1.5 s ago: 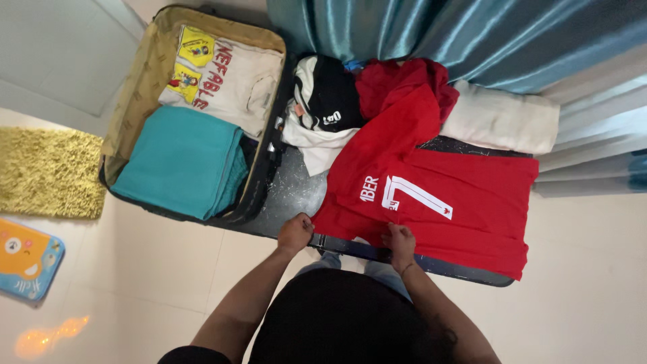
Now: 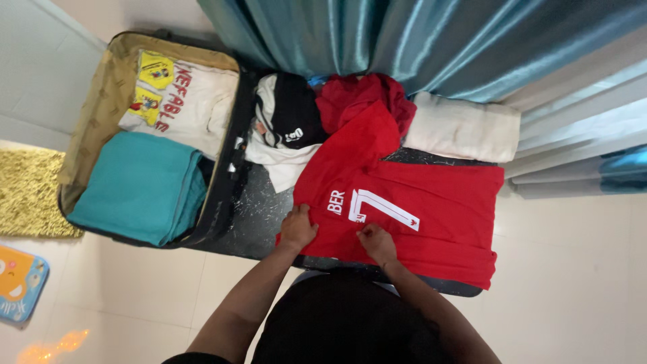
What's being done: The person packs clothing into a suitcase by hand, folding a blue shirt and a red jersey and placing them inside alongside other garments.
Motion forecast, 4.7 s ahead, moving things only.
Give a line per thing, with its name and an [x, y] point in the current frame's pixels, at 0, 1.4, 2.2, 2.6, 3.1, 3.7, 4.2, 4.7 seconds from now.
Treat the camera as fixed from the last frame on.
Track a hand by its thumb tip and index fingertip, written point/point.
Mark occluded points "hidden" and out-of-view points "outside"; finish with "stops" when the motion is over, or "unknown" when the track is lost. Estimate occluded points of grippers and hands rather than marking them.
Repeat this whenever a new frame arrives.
red number 7 jersey: [396, 210] [396, 206] [405, 213] [400, 220] [391, 232] [399, 228] stops
left hand: [317, 225]/[308, 208] [346, 113]/[345, 103] [388, 123]/[390, 114] [347, 175]/[337, 177] [305, 268]/[302, 260] [314, 183]/[300, 183] [307, 183]/[295, 184] [303, 176]/[297, 179]
right hand: [358, 231]/[364, 233] [490, 196]/[494, 194] [497, 206]/[493, 191] [504, 214]/[492, 205] [500, 237]/[495, 229] [498, 210]/[489, 212] [514, 212]/[491, 216] [506, 233]/[500, 231]

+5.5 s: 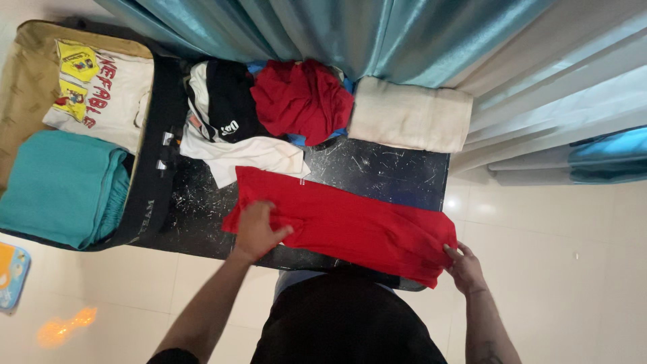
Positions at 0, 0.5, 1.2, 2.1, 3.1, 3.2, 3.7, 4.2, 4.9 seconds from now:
red number 7 jersey: [344, 224] [344, 228] [342, 227] [310, 217] [308, 214] [309, 217] [308, 225] stops
left hand: [289, 229]/[272, 205] [267, 243]/[267, 239] [244, 214]/[223, 198] [202, 228]/[196, 225] [198, 229]/[197, 227] [197, 232]/[196, 229] [193, 242]/[190, 237] [205, 210]/[195, 205] [208, 191]/[205, 196]
right hand: [446, 246]/[450, 241] [450, 251]/[450, 246] [447, 241]/[450, 244] [402, 205]/[409, 206] [416, 247]/[422, 246] [418, 251]/[424, 247] [414, 265]/[421, 262] [421, 224]/[427, 225] [405, 204]/[415, 209]

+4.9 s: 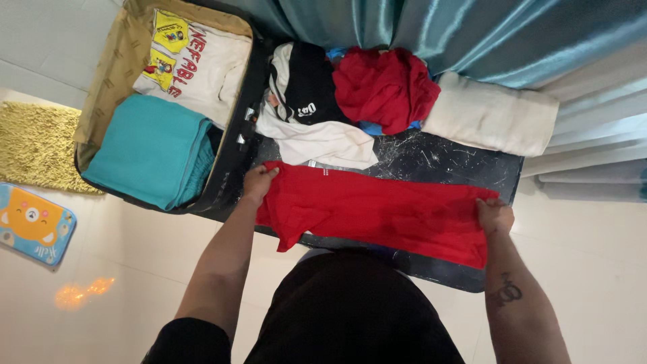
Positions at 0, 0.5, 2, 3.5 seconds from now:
red number 7 jersey: [376, 210] [376, 206] [378, 201] [346, 206]
left hand: [278, 170]/[272, 174] [284, 170]/[282, 166] [286, 179]/[267, 148] [261, 236]/[263, 227]
right hand: [475, 198]/[484, 204] [480, 194]/[490, 196] [473, 194]/[498, 185] [304, 230]/[304, 221]

